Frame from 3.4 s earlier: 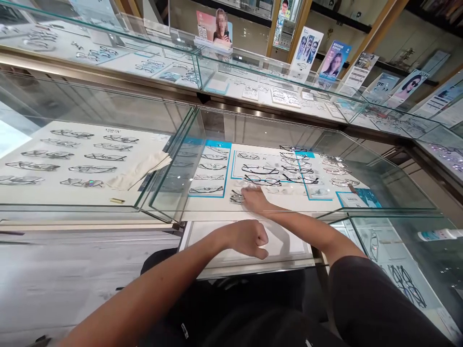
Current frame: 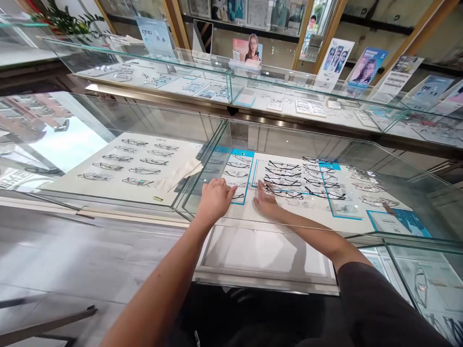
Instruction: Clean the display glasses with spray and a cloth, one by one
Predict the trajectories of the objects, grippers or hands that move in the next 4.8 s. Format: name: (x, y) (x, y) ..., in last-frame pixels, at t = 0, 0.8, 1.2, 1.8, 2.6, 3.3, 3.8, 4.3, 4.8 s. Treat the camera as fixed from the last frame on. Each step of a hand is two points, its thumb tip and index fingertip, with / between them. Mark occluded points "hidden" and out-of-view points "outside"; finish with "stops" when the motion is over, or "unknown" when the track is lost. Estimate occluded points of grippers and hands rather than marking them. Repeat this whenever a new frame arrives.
thin metal-framed glasses: (263, 188) (297, 167) (283, 153) stops
bunch of thin-rimmed glasses: (236, 191) (236, 191) (236, 191) (236, 191) (235, 194) (234, 242) (233, 215) (230, 180) (231, 180)
left hand: (236, 187)/(229, 201) (226, 185)/(224, 188) (217, 185)/(220, 187) (216, 183)/(216, 185) (214, 181)/(212, 184) (212, 178)/(210, 181) (207, 181)/(205, 182) (199, 178)/(197, 183) (186, 175)/(181, 185)
right hand: (256, 198)/(258, 186) (287, 178)/(283, 171) (281, 158)/(280, 160) (229, 269)/(240, 267) (233, 192)/(233, 191) (243, 243)/(247, 242) (247, 218)/(251, 221) (243, 179)/(245, 185) (242, 183)/(244, 186)

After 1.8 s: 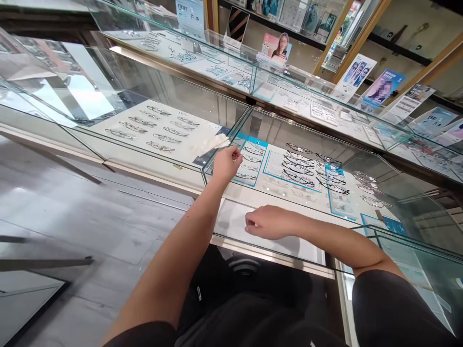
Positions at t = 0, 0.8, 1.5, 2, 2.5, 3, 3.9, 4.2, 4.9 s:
bunch of thin-rimmed glasses: (246, 173) (246, 175) (245, 212) (259, 181) (251, 158) (251, 158) (259, 163) stops
left hand: (241, 157)/(240, 159) (239, 155)/(238, 156) (238, 151)/(236, 154) (233, 154)/(232, 154) (229, 148)/(226, 152) (220, 143)/(214, 151) (210, 128)/(209, 149) (215, 128)/(212, 149) (221, 130)/(215, 149)
right hand: (244, 228)/(251, 229) (244, 173)/(244, 172) (251, 215)/(255, 214) (271, 185)/(274, 187) (262, 159)/(264, 164) (261, 163)/(262, 166) (246, 181)/(245, 178) (251, 166)/(251, 162) (248, 151)/(250, 152)

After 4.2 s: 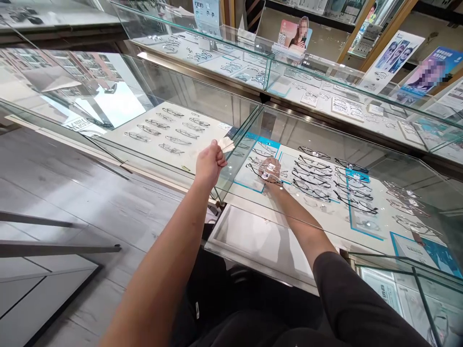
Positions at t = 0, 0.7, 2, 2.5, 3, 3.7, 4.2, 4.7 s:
bunch of dark-rimmed glasses: (263, 151) (261, 155) (250, 183) (257, 249) (271, 139) (271, 142) (276, 139) (277, 141)
left hand: (216, 134)/(214, 157) (223, 136)/(217, 157) (227, 136)/(223, 153) (229, 136)/(226, 154) (231, 138)/(227, 154) stops
right hand: (260, 170)/(261, 166) (259, 153)/(261, 154) (254, 193)/(254, 193) (267, 251)/(269, 255) (279, 144)/(281, 147) (275, 148)/(278, 140) (274, 122)/(280, 132) (276, 126)/(281, 131)

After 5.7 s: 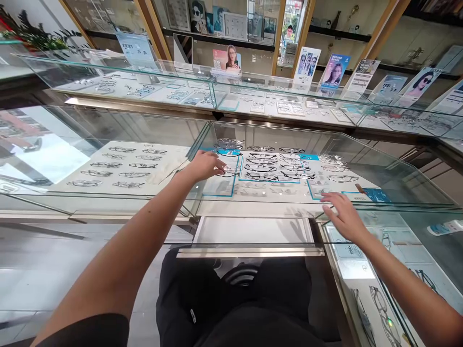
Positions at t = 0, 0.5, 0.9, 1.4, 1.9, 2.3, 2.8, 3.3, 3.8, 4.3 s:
black-framed glasses: (261, 177) (261, 177) (261, 177) (261, 177) (261, 177) (261, 174) (261, 167) stops
left hand: (223, 173)/(224, 175) (224, 166)/(221, 165) (261, 166)/(259, 165) (262, 162)/(259, 163) (264, 169)/(259, 167) (261, 174)/(258, 176) (259, 166)/(256, 167) (246, 182)/(237, 188) stops
right hand: (324, 208)/(320, 204) (312, 212)/(311, 206) (313, 211)/(312, 206) (314, 210)/(312, 206) (314, 210)/(312, 207) (314, 211)/(313, 206) (314, 211)/(312, 207) (300, 166)/(298, 167) (295, 165)/(295, 167) (296, 160)/(295, 164)

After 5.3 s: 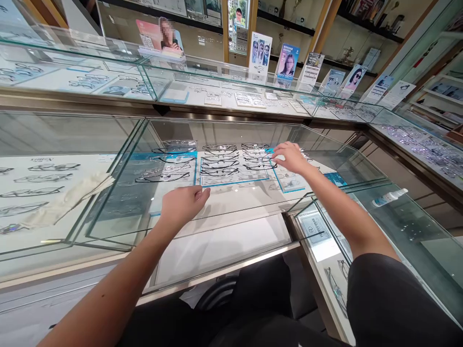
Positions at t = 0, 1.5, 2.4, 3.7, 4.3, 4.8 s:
clear-framed glasses with tag: (307, 160) (296, 161) (282, 195) (195, 118) (207, 130) (207, 127)
left hand: (208, 191)/(195, 202) (210, 190)/(198, 200) (217, 217)/(223, 195) (203, 129)/(204, 138) (206, 138)/(204, 146) (177, 124)/(178, 136)
right hand: (274, 160)/(273, 161) (301, 161)/(299, 163) (281, 194)/(281, 193) (211, 128)/(210, 132) (216, 138)/(219, 142) (223, 139)/(227, 143)

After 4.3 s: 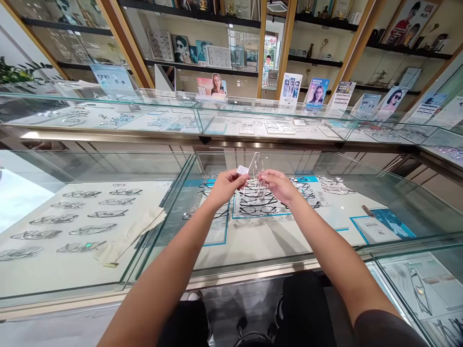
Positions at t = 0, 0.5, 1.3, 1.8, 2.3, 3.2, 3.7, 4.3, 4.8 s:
small white spray bottle: outside outside outside outside outside (363, 204) (213, 174) (220, 175) (219, 177)
clear-framed glasses with tag: (255, 172) (257, 170) (264, 167) (323, 164) outside outside (260, 157) (247, 164) (239, 166)
left hand: (251, 176)/(246, 182) (227, 165)/(227, 175) (248, 172)/(244, 176) (259, 182)/(252, 191) (408, 236)/(386, 238) (375, 215)/(363, 208) (199, 155)/(223, 174) (212, 156)/(228, 176) (243, 174)/(238, 175)
right hand: (261, 177)/(262, 179) (269, 179)/(271, 181) (271, 168)/(269, 167) (321, 175)/(316, 172) outside outside (255, 164)/(263, 167) (244, 167)/(250, 172) (238, 174)/(242, 176)

